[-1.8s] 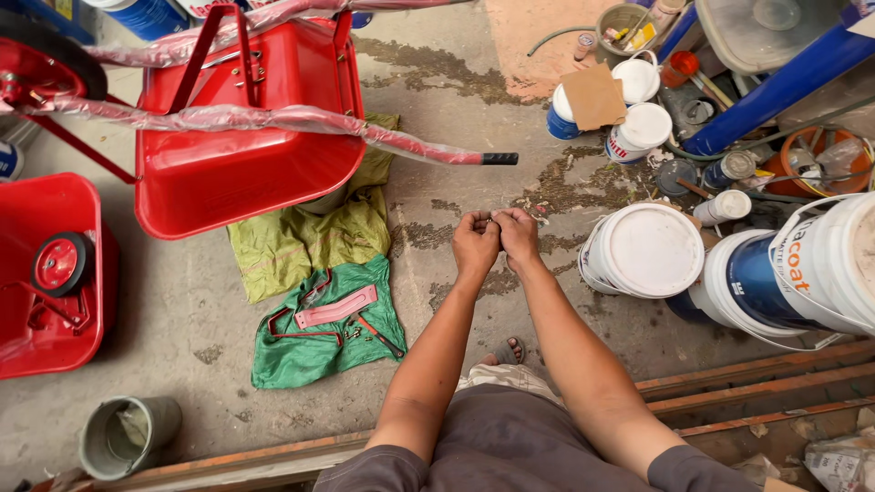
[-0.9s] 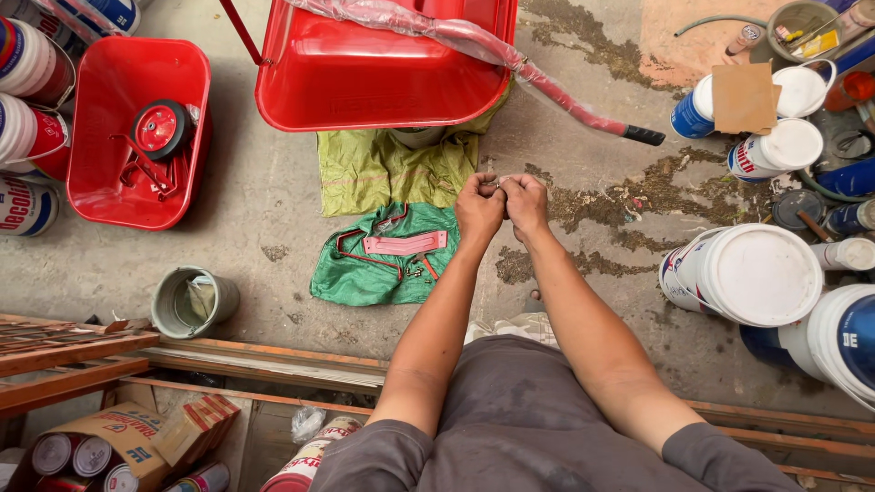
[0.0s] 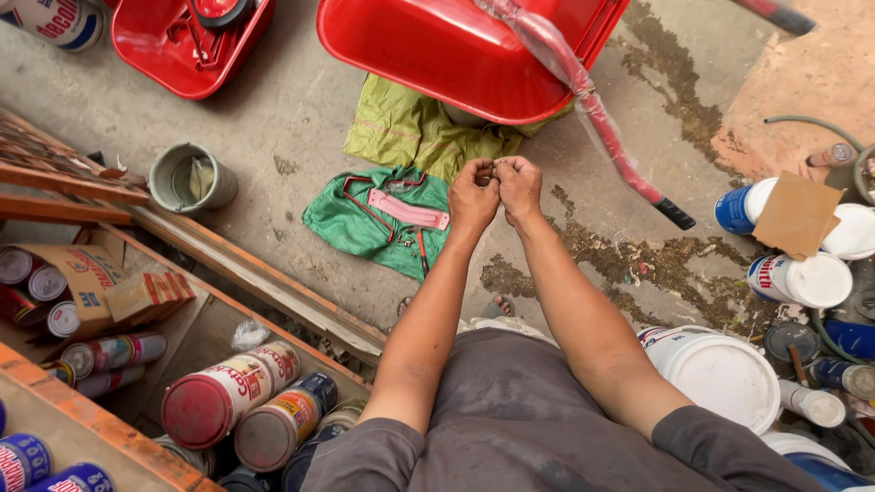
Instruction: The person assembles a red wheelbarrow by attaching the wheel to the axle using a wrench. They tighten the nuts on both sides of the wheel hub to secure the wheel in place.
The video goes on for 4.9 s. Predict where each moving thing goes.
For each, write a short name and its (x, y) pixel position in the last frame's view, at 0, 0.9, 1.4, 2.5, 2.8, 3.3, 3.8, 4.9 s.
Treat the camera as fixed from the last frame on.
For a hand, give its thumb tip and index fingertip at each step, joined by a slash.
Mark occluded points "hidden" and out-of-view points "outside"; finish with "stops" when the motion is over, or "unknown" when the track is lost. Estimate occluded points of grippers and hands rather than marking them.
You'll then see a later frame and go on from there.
small metal bolt with nut: (492, 167) (377, 142) (401, 144) (382, 115) (433, 57) outside hidden outside
left hand: (494, 179)/(491, 164) (370, 152)/(376, 135) (398, 152)/(401, 138) (373, 119)/(376, 113) (415, 46)/(420, 50) outside outside outside
right hand: (498, 169)/(494, 163) (382, 141)/(388, 138) (406, 145)/(412, 139) (386, 120)/(384, 115) (441, 68)/(439, 66) outside outside outside

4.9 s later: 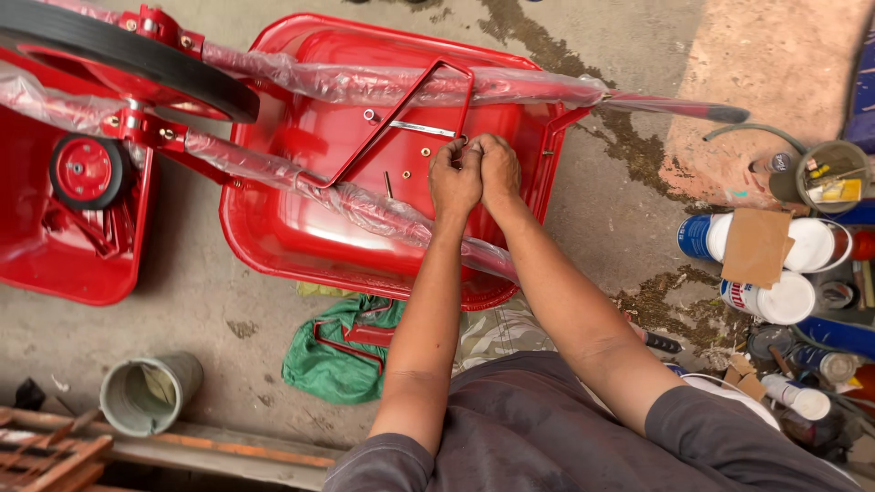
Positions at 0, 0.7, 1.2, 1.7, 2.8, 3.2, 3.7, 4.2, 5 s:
small metal bolt with nut: (465, 144) (544, 429) outside outside outside outside (14, 474) outside (68, 209)
left hand: (477, 147)/(463, 142) (552, 451)/(543, 425) outside outside outside outside (1, 489)/(17, 464) outside (23, 220)/(64, 205)
right hand: (477, 146)/(468, 147) (549, 430)/(540, 416) outside outside outside/(356, 491) outside (23, 466)/(29, 459) outside (92, 215)/(101, 203)

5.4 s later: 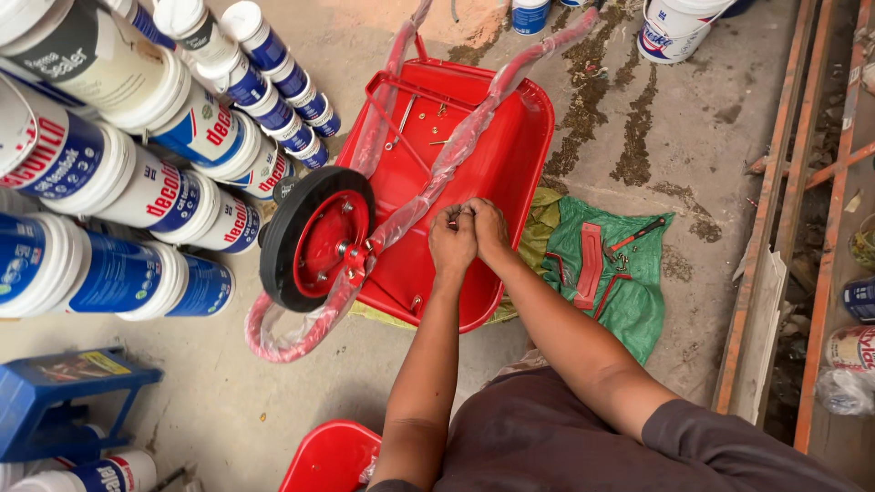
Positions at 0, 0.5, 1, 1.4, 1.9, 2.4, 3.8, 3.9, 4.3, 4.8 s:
silver combination wrench: (403, 119) (403, 119) (403, 119) (403, 119) (403, 119) (403, 119) (382, 127) (385, 132) (395, 172) (424, 298)
small metal bolt with nut: (461, 212) (572, 121) (580, 114) (506, 115) (430, 133) hidden hidden hidden hidden hidden
left hand: (466, 212)/(460, 208) (585, 115)/(575, 117) (592, 106)/(583, 110) (510, 103)/(504, 111) (430, 125)/(423, 133) (393, 142)/(388, 155) (379, 117)/(375, 122) (387, 132)/(378, 135) (392, 199)/(378, 194) (394, 300)/(395, 307)
right hand: (468, 210)/(460, 213) (577, 125)/(566, 128) (588, 115)/(581, 120) (513, 115)/(508, 118) (437, 138)/(435, 137) (402, 148)/(406, 146) (377, 115)/(377, 123) (380, 122)/(378, 126) (394, 164)/(399, 158) (435, 301)/(428, 294)

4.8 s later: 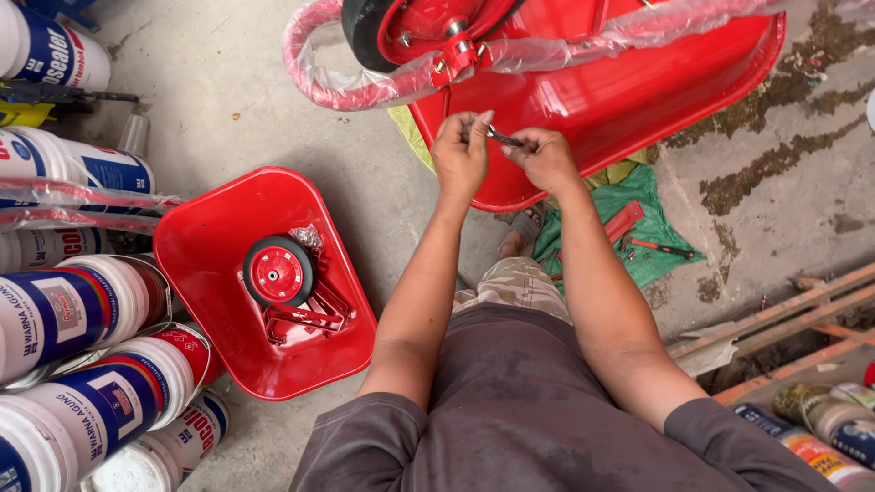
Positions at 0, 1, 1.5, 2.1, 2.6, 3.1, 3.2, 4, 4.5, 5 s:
silver combination wrench: (505, 138) (480, 172) (476, 167) (477, 153) (472, 148) (473, 152) (471, 155) (465, 161) (470, 140) (465, 164)
left hand: (487, 115)/(479, 123) (467, 164)/(462, 168) (467, 151)/(460, 154) (468, 147)/(470, 154) (474, 160)/(471, 162) (471, 161)/(470, 161) (467, 157)/(466, 157) (468, 143)/(471, 140) (463, 143)/(469, 142) (450, 151)/(448, 150)
right hand: (506, 150)/(505, 137) (488, 175)/(483, 174) (478, 164)/(473, 163) (478, 143)/(470, 143) (475, 144)/(471, 146) (474, 149)/(470, 149) (472, 152)/(468, 151) (465, 157)/(464, 145) (464, 137)/(463, 136) (467, 165)/(460, 159)

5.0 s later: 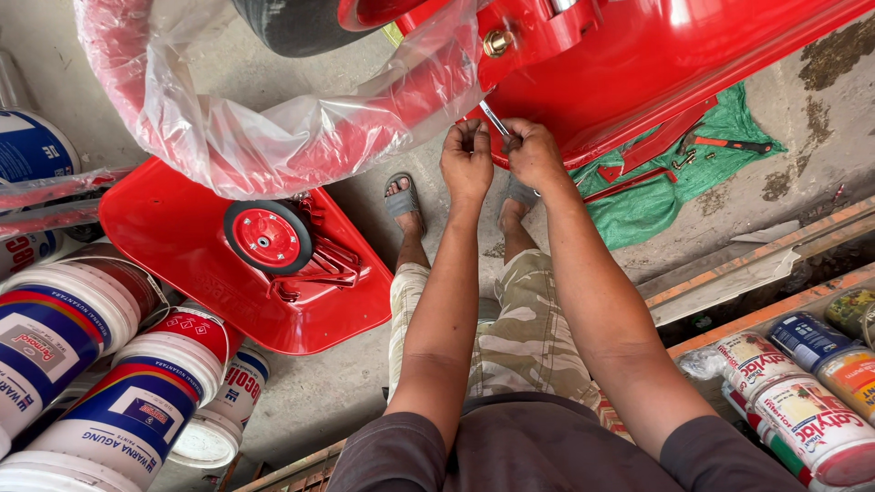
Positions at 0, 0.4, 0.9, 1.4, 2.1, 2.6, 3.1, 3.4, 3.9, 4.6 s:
silver combination wrench: (502, 130) (517, 115) (493, 137) (518, 114) (519, 110) (500, 132) (513, 128) (542, 130) (539, 129) (534, 105)
left hand: (481, 127)/(478, 122) (476, 99)/(463, 104) (478, 95)/(474, 93) (502, 119)/(487, 118) (510, 97)/(504, 100) (498, 117)/(490, 119) (494, 74)/(483, 111) (520, 73)/(503, 110) (520, 64)/(503, 100) (501, 50)/(488, 85)
right hand: (506, 135)/(494, 124) (527, 119)/(515, 113) (496, 141)/(487, 136) (526, 123)/(516, 118) (529, 123)/(526, 117) (505, 142)/(497, 142) (515, 132)/(511, 131) (543, 132)/(537, 131) (543, 133)/(535, 132) (541, 114)/(533, 109)

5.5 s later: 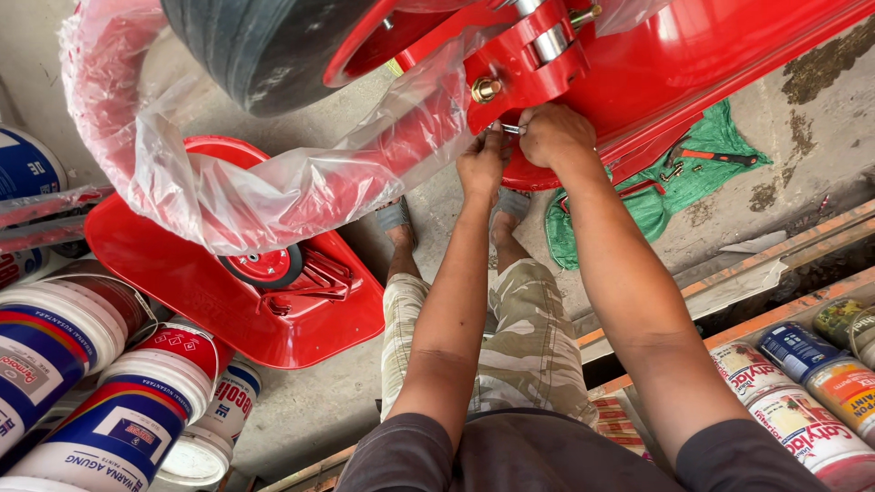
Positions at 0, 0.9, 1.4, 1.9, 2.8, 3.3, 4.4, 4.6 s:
silver combination wrench: (515, 130) (514, 116) (486, 163) (504, 143) (525, 138) (485, 170) (517, 166) (523, 153)
left hand: (498, 126)/(501, 135) (498, 120)/(511, 119) (486, 140)/(482, 145) (496, 127)/(504, 134) (502, 122)/(520, 122) (475, 147)/(479, 156) (488, 150)/(498, 144) (492, 136)/(500, 131)
right hand: (527, 136)/(519, 130) (526, 121)/(539, 114) (491, 171)/(481, 167) (517, 162)/(507, 156) (535, 146)/(523, 136) (487, 185)/(478, 175) (535, 185)/(534, 181) (545, 177)/(539, 166)

